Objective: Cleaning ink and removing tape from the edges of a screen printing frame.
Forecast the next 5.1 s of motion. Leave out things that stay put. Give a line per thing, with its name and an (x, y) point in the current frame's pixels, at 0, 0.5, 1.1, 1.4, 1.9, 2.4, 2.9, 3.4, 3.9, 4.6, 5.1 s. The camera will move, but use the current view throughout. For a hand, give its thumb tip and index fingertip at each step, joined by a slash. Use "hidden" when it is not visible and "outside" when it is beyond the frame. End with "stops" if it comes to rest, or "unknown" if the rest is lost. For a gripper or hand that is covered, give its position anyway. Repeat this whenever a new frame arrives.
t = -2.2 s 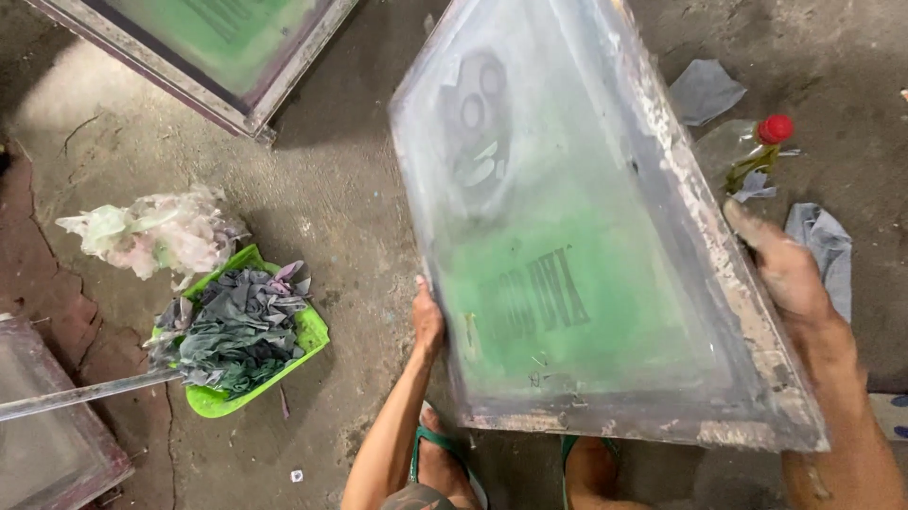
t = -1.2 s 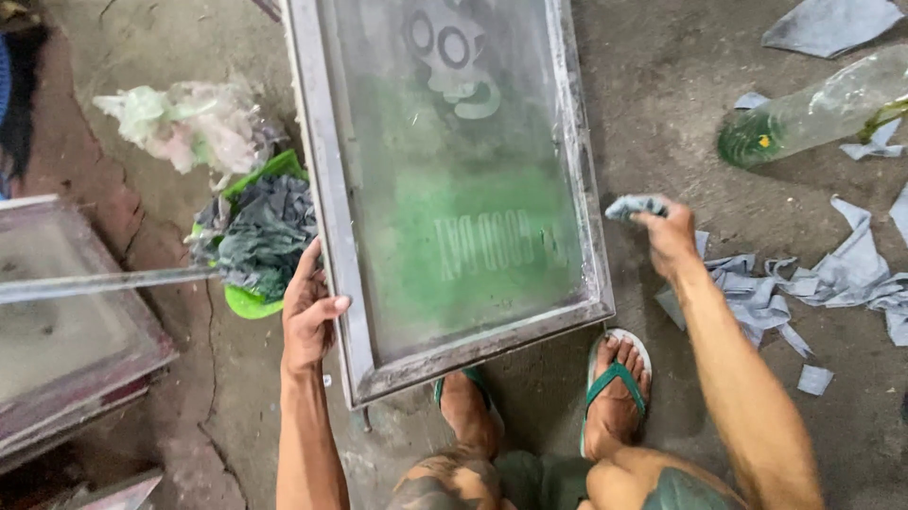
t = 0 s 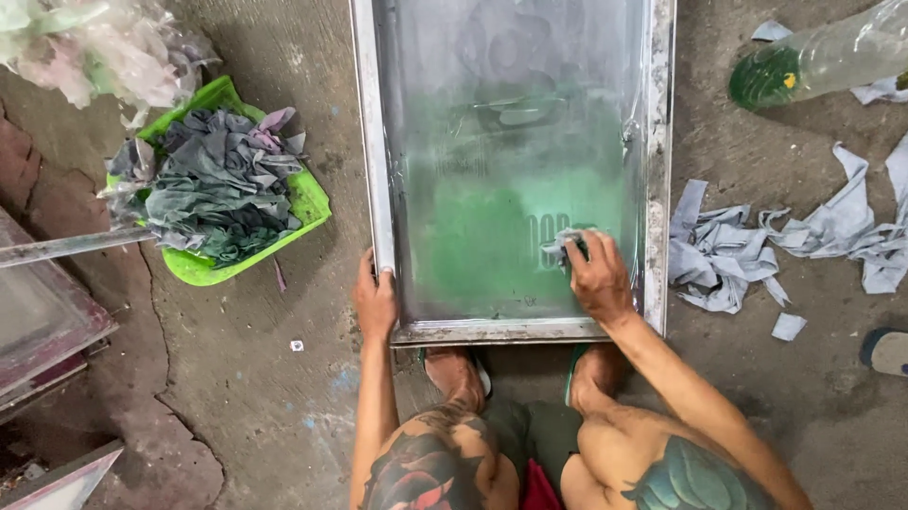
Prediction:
aluminum screen printing frame with green mesh: (514, 127) (516, 123) (515, 118) (510, 120) (501, 119) (499, 124) (501, 119) (508, 122) (504, 121) (478, 119) (491, 114)
small ink-stained gray rag: (566, 246) (563, 246) (555, 228) (530, 247) (487, 279) (456, 207) (424, 230) (526, 287) (543, 285) (512, 251) hidden
right hand: (579, 255)/(567, 242) (563, 256)/(553, 246) (553, 233)/(553, 229) (535, 245)/(534, 245) (491, 289)/(487, 291) (457, 213)/(449, 211) (431, 234)/(423, 234) (526, 297)/(520, 296) (553, 293)/(537, 293) (517, 256)/(509, 251) (312, 173)/(286, 169)

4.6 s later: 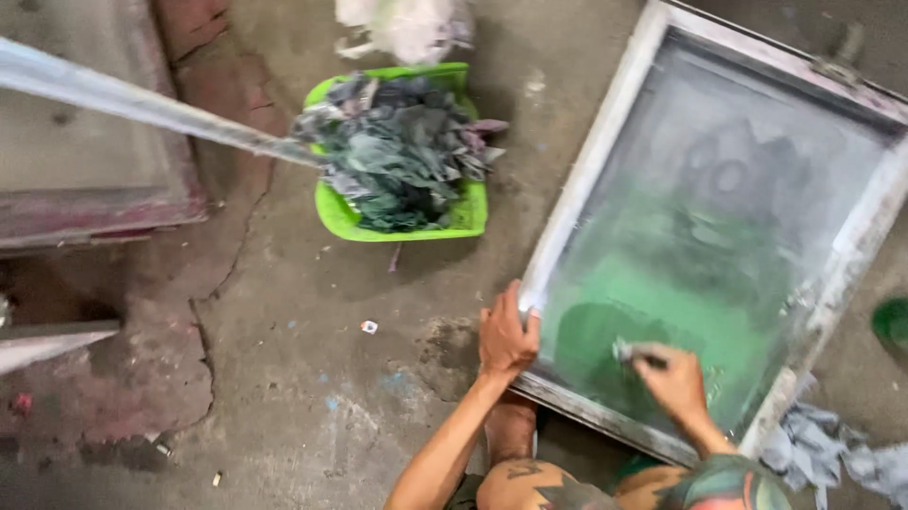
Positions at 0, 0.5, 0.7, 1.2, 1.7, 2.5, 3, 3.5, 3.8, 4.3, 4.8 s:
aluminum screen printing frame with green mesh: (709, 244) (702, 248) (697, 249) (698, 245) (679, 247) (685, 247) (686, 249) (680, 263) (671, 289) stops
small ink-stained gray rag: (633, 354) hidden hidden hidden hidden hidden hidden (699, 237) (672, 228) (671, 244) (658, 249)
left hand: (533, 311)/(517, 281) (534, 309)/(518, 281) (534, 307)/(522, 280) (539, 306)/(527, 282) (539, 307)/(527, 285) (539, 306)/(527, 285) (537, 306)/(525, 285) (535, 323)/(515, 297) (534, 328)/(519, 282) (624, 253)/(638, 199) (631, 275)/(644, 215)
right hand: (637, 362)/(628, 352) (528, 203)/(512, 188) (696, 200)/(680, 188) (691, 211)/(686, 198) (710, 232)/(703, 227) (693, 227)/(704, 213) (686, 221)/(700, 219) (699, 235)/(691, 236) (663, 229)/(668, 229) (659, 249)/(663, 252) (647, 255)/(656, 256)

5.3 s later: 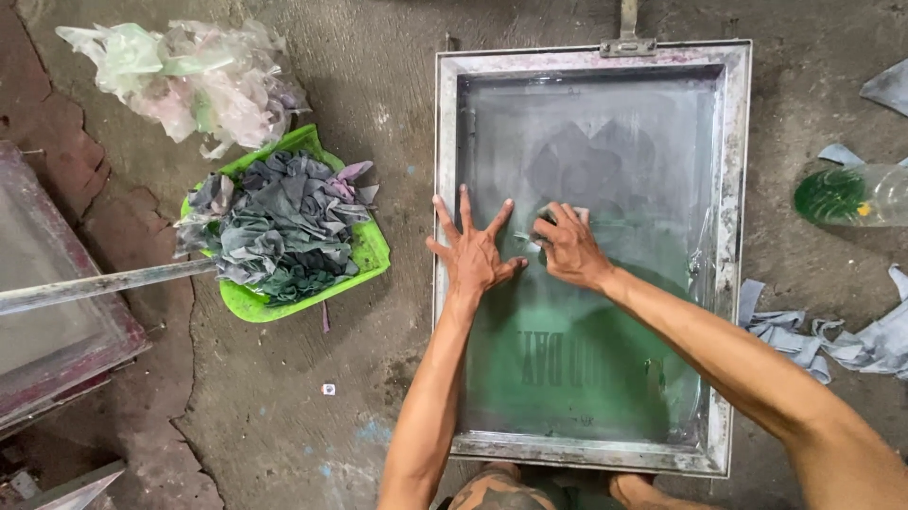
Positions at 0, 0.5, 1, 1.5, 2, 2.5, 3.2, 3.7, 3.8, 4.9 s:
small ink-stained gray rag: (546, 222) (551, 236) (565, 251) (643, 277) (709, 310) (736, 310) (837, 429) (652, 331) (593, 318) (617, 285)
green-stained strip of tape: (599, 234) (599, 234) (539, 247) (605, 254) (654, 270) (671, 271) (742, 366) (588, 302) (553, 295) (131, 63)
left hand: (521, 264)/(509, 207) (522, 265)/(510, 206) (524, 265)/(510, 208) (529, 268)/(513, 209) (540, 270)/(523, 209) (546, 271)/(528, 210) (544, 265)/(524, 202) (585, 322)/(582, 323) (549, 323)/(546, 318) (100, 71)/(122, 81)
right hand: (536, 242)/(541, 243) (541, 245)/(546, 252) (553, 262)/(561, 268) (633, 284)/(637, 290) (710, 322)/(696, 313) (723, 315)/(717, 315) (811, 421)/(816, 421) (628, 341)/(624, 317) (578, 334)/(571, 296) (600, 289)/(597, 274)

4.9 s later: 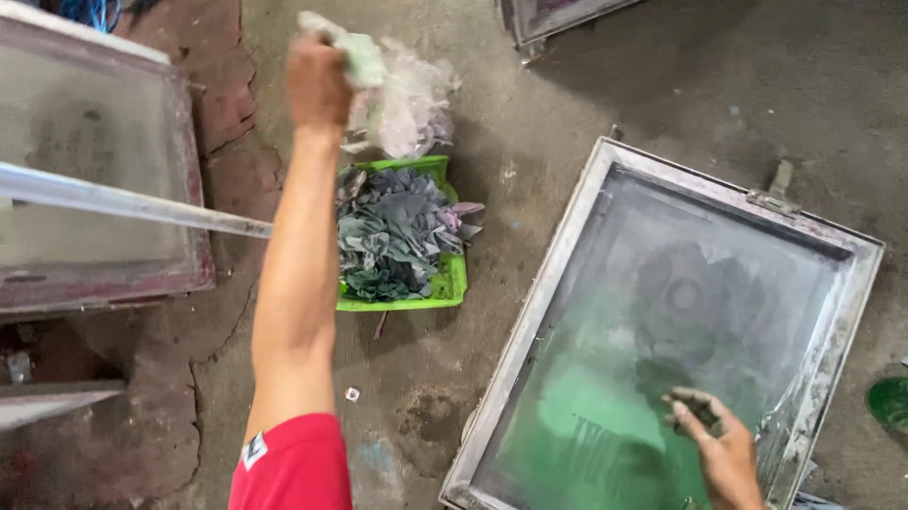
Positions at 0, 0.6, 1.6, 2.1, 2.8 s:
small ink-stained gray rag: (695, 412) (646, 354) (617, 325) stops
green-stained strip of tape: (357, 60) (357, 68) (376, 109) stops
left hand: (331, 57)/(343, 70) (338, 62)/(349, 63) (551, 338)/(542, 313) stops
right hand: (677, 409)/(674, 393) (644, 363)/(639, 343) (605, 342)/(613, 341) (605, 340)/(611, 332) (604, 330)/(617, 333)

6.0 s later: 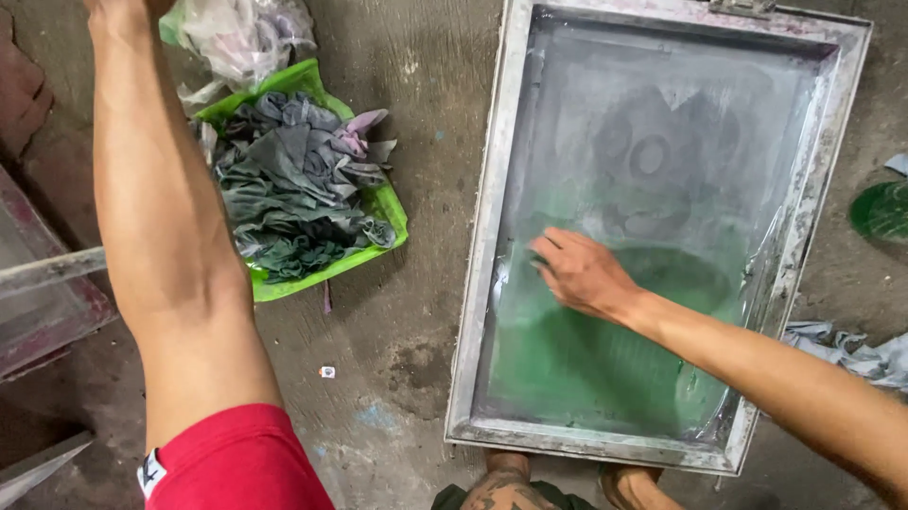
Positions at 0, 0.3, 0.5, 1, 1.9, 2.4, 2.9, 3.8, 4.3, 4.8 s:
aluminum screen printing frame with green mesh: (645, 229) (645, 229) (645, 229) (652, 240) (658, 241) (661, 249) (645, 251) (620, 256) (597, 242) (599, 244)
small ink-stained gray rag: (539, 258) (528, 242) (539, 251) (528, 272) (504, 314) (507, 320) hidden hidden (752, 441) (760, 440)
right hand: (541, 265)/(537, 251) (517, 258)/(509, 234) (530, 258)/(529, 234) (509, 283)/(513, 271) (496, 327)/(501, 328) (507, 329)/(509, 325) (500, 354)/(499, 356) (732, 387)/(736, 388) (751, 457)/(736, 438) (741, 443)/(726, 429)

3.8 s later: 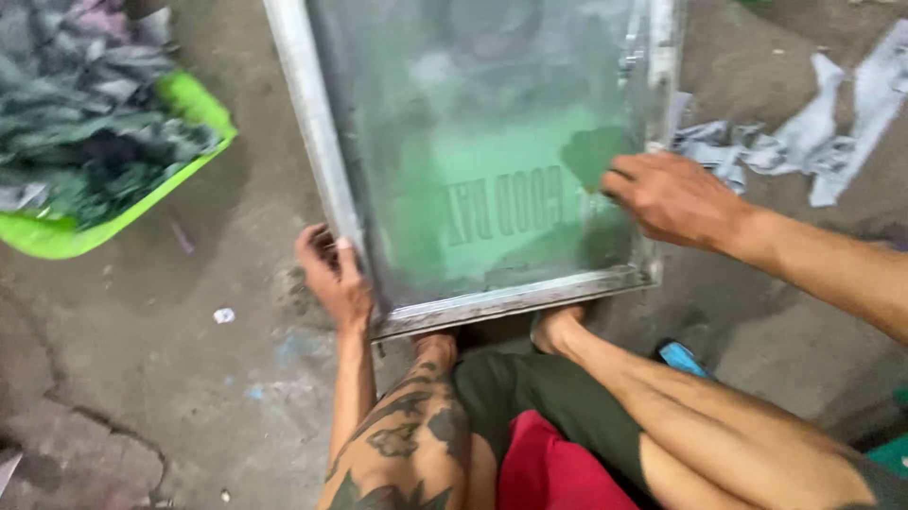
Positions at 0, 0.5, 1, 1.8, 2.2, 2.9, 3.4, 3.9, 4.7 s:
small ink-stained gray rag: hidden (650, 250) (657, 246) (669, 241) (670, 243) (669, 234) (665, 230) (663, 233) (662, 244)
left hand: (340, 238)/(321, 223) (449, 289)/(444, 269) (460, 290)/(452, 273) (455, 292)/(445, 293) (455, 293)/(441, 293) (456, 294)/(440, 292) (472, 312)/(454, 286) (476, 311)/(468, 287) (478, 312)/(467, 287)
right hand: (611, 194)/(615, 194) (651, 266)/(634, 251) (642, 255)/(626, 246) (633, 255)/(616, 252) (631, 259)/(613, 250) (627, 254)/(617, 250) (618, 247)/(614, 251) (610, 260)/(601, 244) (604, 259)/(604, 246)

